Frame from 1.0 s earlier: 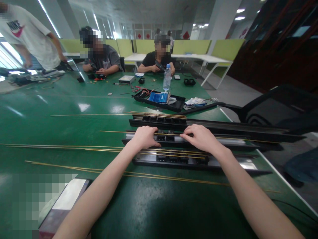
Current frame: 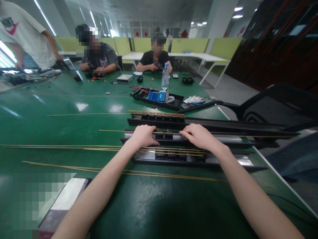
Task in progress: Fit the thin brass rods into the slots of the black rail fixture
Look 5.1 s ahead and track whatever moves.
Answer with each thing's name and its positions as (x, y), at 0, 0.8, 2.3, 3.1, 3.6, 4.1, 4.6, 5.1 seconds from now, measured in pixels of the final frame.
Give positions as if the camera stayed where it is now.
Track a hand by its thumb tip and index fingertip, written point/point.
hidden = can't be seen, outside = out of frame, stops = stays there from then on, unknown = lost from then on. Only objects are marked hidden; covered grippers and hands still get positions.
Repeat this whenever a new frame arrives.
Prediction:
right hand: (180, 132)/(184, 139) (174, 133)/(179, 136) (174, 133)/(177, 136) (170, 132)/(175, 136) (171, 133)/(174, 136) (172, 133)/(175, 137) (173, 133)/(177, 136) (177, 133)/(181, 136)

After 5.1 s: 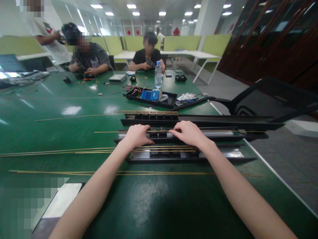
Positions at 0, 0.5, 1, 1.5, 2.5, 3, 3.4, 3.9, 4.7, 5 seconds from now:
thin brass rod: (179, 131) (179, 132) (180, 131) (182, 131) (182, 132) (183, 131) (184, 131) stops

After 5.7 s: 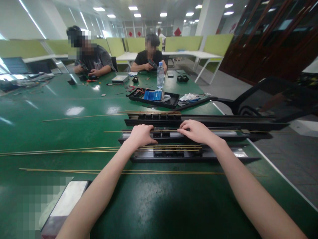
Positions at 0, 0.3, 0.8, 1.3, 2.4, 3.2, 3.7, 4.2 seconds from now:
left hand: (158, 142)/(152, 129) (158, 142)/(152, 130) (157, 142)/(152, 129) (157, 142)/(152, 130) (149, 137)/(145, 118) (147, 138)/(142, 124) (153, 140)/(150, 125) (156, 140)/(154, 128)
right hand: (178, 130)/(181, 135) (178, 129)/(180, 134) (172, 131)/(174, 133) stops

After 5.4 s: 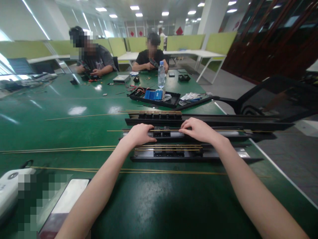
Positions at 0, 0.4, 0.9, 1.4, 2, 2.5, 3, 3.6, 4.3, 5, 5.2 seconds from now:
right hand: (180, 130)/(182, 134) (180, 130)/(181, 133) (171, 130)/(173, 134) (175, 129)/(177, 133) (178, 129)/(179, 134) (175, 130)/(176, 134) (178, 130)/(179, 134) (178, 130)/(180, 134) (173, 130)/(176, 134) (178, 130)/(181, 134) (179, 130)/(182, 133)

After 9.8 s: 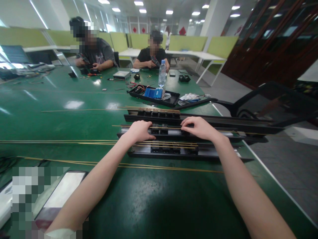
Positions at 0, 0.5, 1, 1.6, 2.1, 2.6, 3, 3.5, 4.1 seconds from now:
right hand: (183, 128)/(182, 130) (180, 127)/(178, 128) (176, 128)/(175, 129) (173, 128)/(175, 131) (175, 128)/(175, 132) (178, 128)/(177, 131) (178, 128)/(177, 131) (179, 128)/(178, 131) (180, 129)/(180, 132)

